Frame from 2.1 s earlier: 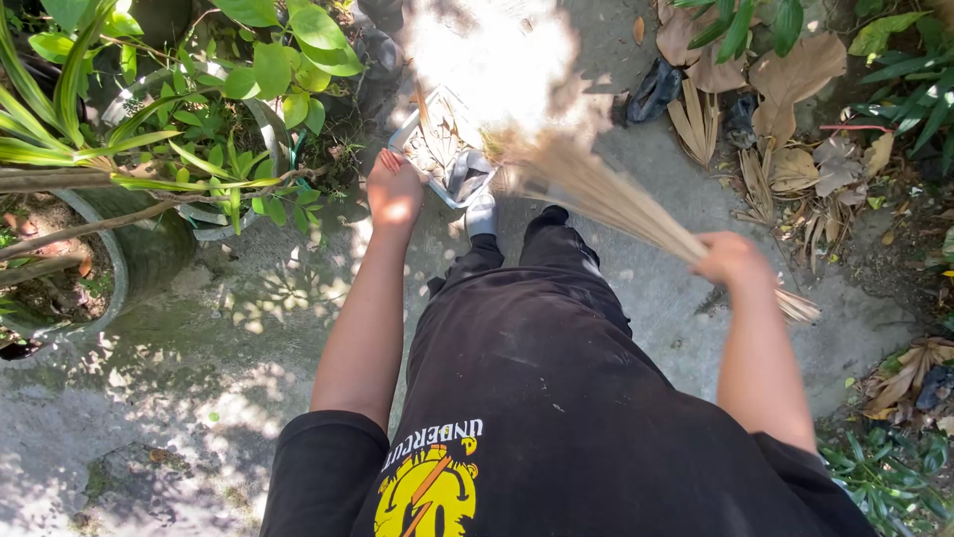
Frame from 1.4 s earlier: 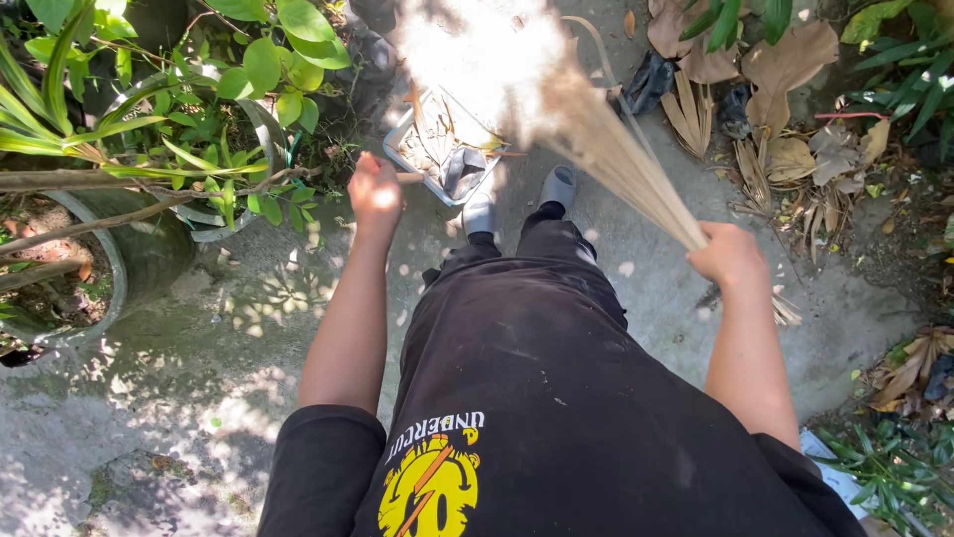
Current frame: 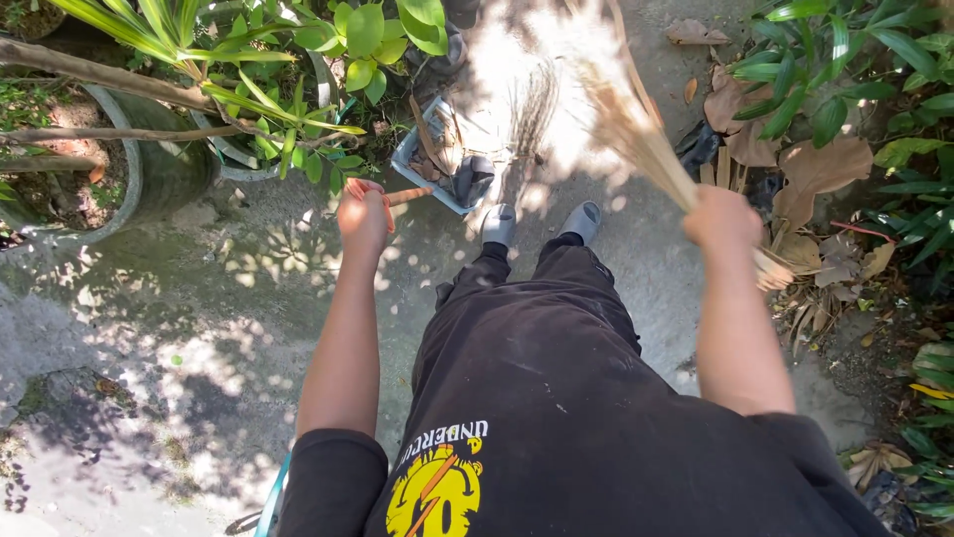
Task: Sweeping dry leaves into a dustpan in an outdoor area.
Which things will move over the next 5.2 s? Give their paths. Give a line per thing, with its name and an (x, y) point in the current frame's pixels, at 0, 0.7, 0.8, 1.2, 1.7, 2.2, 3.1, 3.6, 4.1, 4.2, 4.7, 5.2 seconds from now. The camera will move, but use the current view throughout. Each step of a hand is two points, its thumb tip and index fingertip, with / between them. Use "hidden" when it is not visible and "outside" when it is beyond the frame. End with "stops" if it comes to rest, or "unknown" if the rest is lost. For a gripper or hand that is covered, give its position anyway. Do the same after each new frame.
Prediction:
straw stick broom: (644, 142) (568, 146) (535, 142) (611, 177) (616, 188) (687, 209) (640, 258) (584, 276) (645, 245) (628, 225) (634, 271) (583, 294)
blue dustpan with orange handle: (444, 158) (436, 162) (436, 165) (431, 164) (440, 162) (467, 147) (479, 219) (463, 242) (450, 243) (452, 236) (439, 227) (433, 236)
clump of dry leaves and litter: (446, 149) (436, 155) (437, 157) (431, 158) (442, 156) (472, 142) (485, 214) (468, 238) (454, 238) (454, 231) (441, 222) (435, 233)
left hand: (374, 194)/(379, 188) (388, 215)/(390, 214) (382, 222)/(383, 220) (390, 236)/(393, 230) (406, 192)/(399, 196) (384, 169)/(390, 161) (373, 264)/(381, 254) (383, 268)/(388, 262) (358, 263)/(366, 258) (357, 263)/(364, 260) (371, 252)/(377, 250) (377, 254)/(382, 250)
right hand: (691, 223)/(692, 196) (643, 208)/(632, 175) (611, 201)/(600, 175) (678, 252)/(677, 219) (672, 235)/(660, 209) (712, 304)/(730, 279) (649, 349)/(666, 337) (630, 353)/(628, 331) (668, 337)/(685, 299) (639, 303)/(653, 270) (684, 353)/(685, 310) (642, 375)/(642, 333)

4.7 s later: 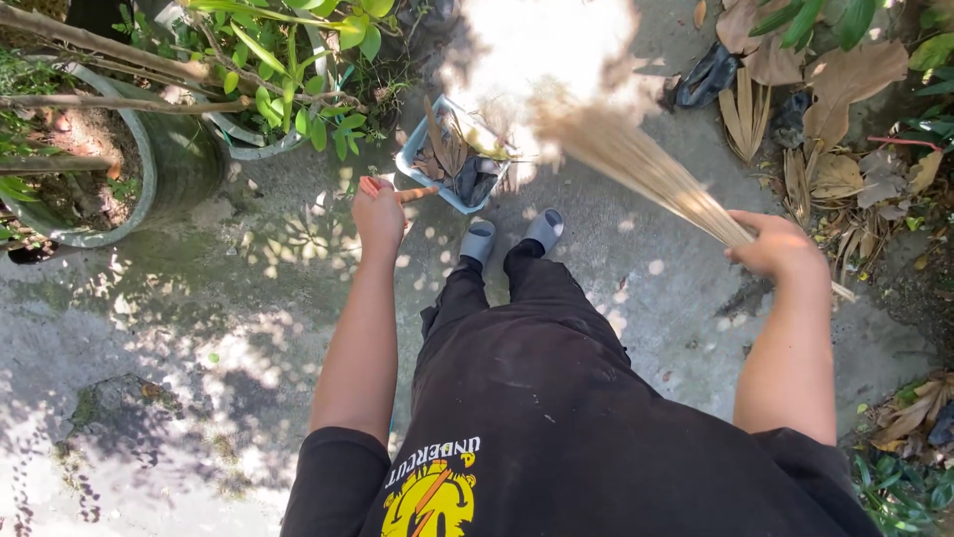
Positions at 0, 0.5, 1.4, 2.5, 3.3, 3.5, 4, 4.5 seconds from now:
straw stick broom: (663, 182) (610, 215) (594, 247) (534, 210) (563, 236) (625, 233) (593, 233) (659, 252)
blue dustpan with orange handle: (452, 157) (447, 162) (427, 181) (395, 188) (393, 188) (404, 195) (436, 186) (439, 184)
clump of dry leaves and litter: (453, 151) (448, 158) (424, 181) (396, 185) (395, 186) (406, 191) (436, 183) (440, 180)
left hand: (385, 190)/(391, 188) (391, 186)/(396, 182) (371, 226)/(372, 221) (338, 217)/(342, 213) (344, 202)/(347, 202) (353, 216)/(355, 214) (373, 202)/(376, 198) (377, 181)/(379, 178)
right hand: (728, 259)/(724, 215) (684, 289)/(679, 247) (674, 332)/(672, 287) (596, 250)/(578, 224) (642, 327)/(643, 282) (668, 325)/(681, 284) (652, 309)/(651, 271) (703, 367)/(720, 321)

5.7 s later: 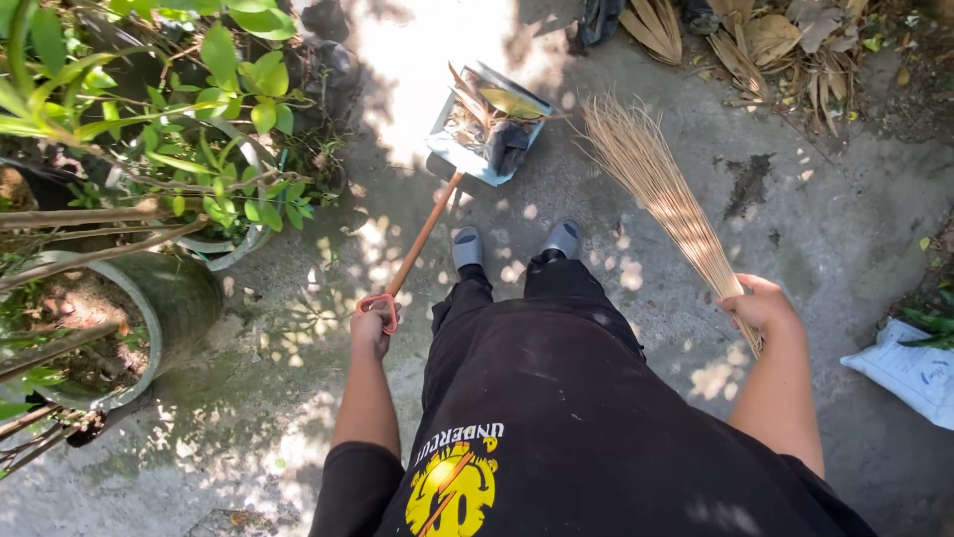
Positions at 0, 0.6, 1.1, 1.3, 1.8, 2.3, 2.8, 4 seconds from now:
straw stick broom: (674, 212) (747, 196) (782, 229) (814, 227) (898, 245) outside outside outside
blue dustpan with orange handle: (486, 128) (517, 118) (655, 79) (754, 48) outside outside outside outside
clump of dry leaves and litter: (489, 119) (530, 111) (688, 73) (797, 40) outside outside outside outside
left hand: (388, 308)/(379, 287) (452, 266)/(445, 245) (548, 213)/(550, 193) (614, 166)/(620, 145) (864, 56)/(877, 38) outside outside outside
right hand: (718, 303)/(725, 276) (761, 281)/(761, 274) (773, 308)/(769, 304) (793, 301)/(787, 299) (848, 305)/(841, 307) outside outside outside

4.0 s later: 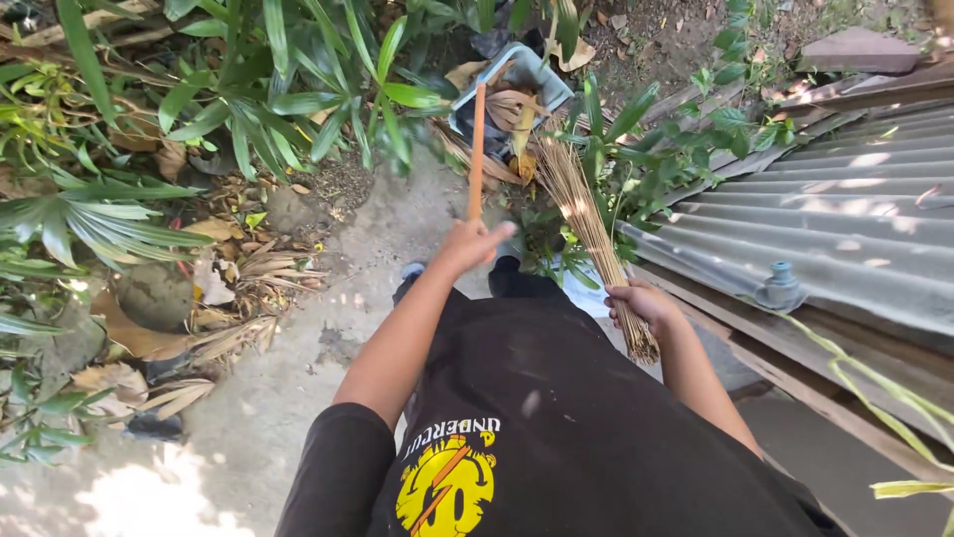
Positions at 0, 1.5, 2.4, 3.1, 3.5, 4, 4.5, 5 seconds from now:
straw stick broom: (587, 231) (616, 199) (637, 191) (638, 195) (643, 194) (581, 217) (439, 304) (300, 386)
blue dustpan with orange handle: (510, 97) (519, 45) (509, 55) (520, 52) (482, 37) (433, 129) (313, 334) (183, 468)
clump of dry leaves and litter: (514, 119) (500, 145) (500, 145) (500, 145) (500, 145) (500, 145) hidden hidden
left hand: (509, 237)/(483, 242) (426, 275)/(414, 268) (433, 281)/(421, 279) (435, 287)/(431, 293) (427, 294)/(415, 290) (397, 391)/(398, 388) (383, 526)/(385, 525) outside
right hand: (607, 286)/(609, 288) (653, 269)/(650, 275) (672, 242)/(654, 245) (673, 246)/(656, 249) (681, 230)/(658, 238) (611, 268)/(597, 266) (482, 343)/(487, 345) (355, 396)/(360, 388)

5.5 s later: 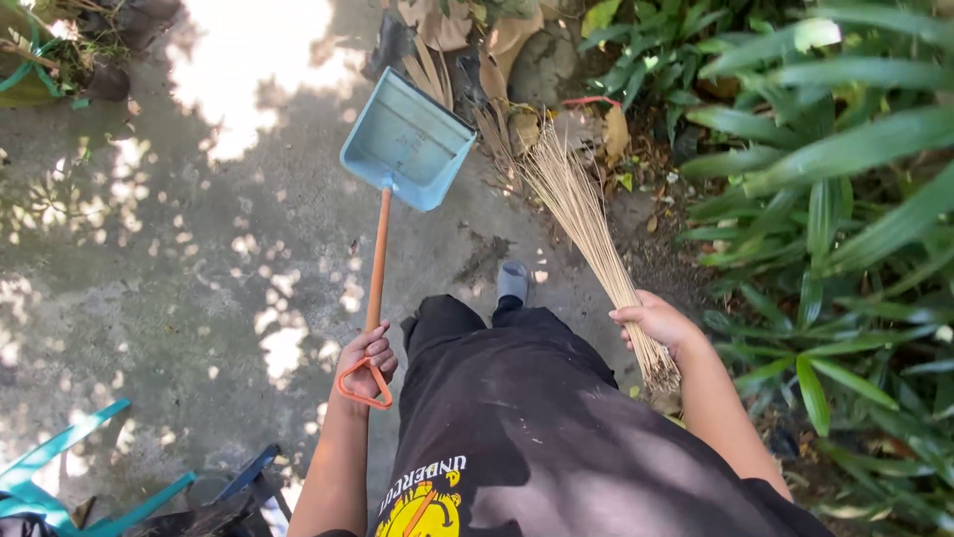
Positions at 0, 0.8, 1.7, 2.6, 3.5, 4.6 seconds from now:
straw stick broom: (593, 239) outside outside outside outside outside
blue dustpan with orange handle: (405, 143) outside outside outside outside outside
left hand: (377, 330)/(383, 325) (199, 150)/(212, 148) outside outside outside outside
right hand: (612, 315)/(616, 306) (463, 77)/(470, 81) outside outside outside outside

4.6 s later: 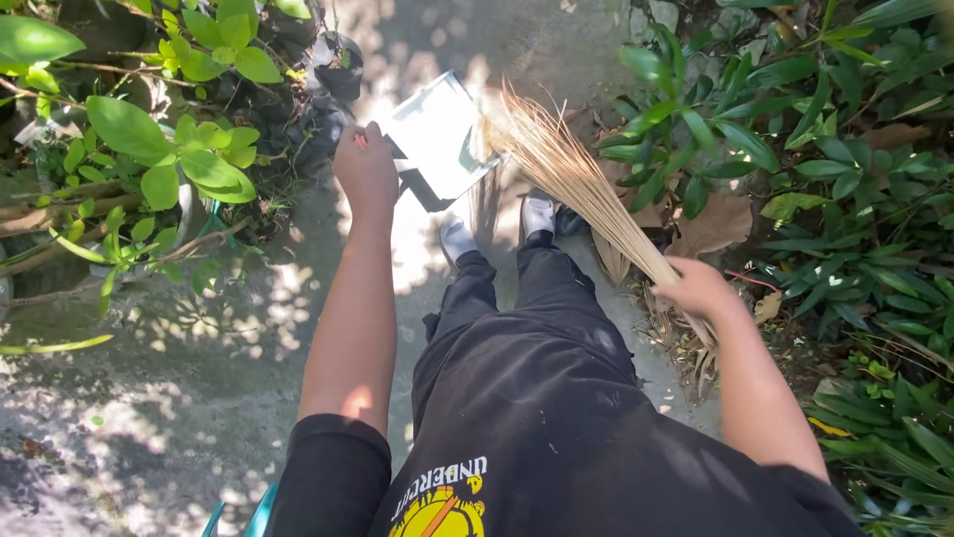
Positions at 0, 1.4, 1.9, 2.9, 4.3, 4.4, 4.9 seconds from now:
straw stick broom: (599, 206) (601, 234) (616, 239) (620, 108) (636, 171) (650, 167) (594, 235)
blue dustpan with orange handle: (440, 137) (455, 173) (456, 173) (478, 155) (475, 160) (469, 169) (441, 216)
left hand: (373, 122)/(378, 138) (369, 174)/(374, 169) (374, 172)/(382, 165) (381, 201)/(383, 195) (422, 191)/(422, 182) (410, 200)/(413, 192) (381, 219)/(386, 212)
right hand: (656, 294)/(661, 263) (618, 321)/(618, 321) (630, 316)/(628, 311) (656, 182)/(665, 157) (734, 249)/(718, 206) (738, 257)/(730, 212) (642, 333)/(646, 299)

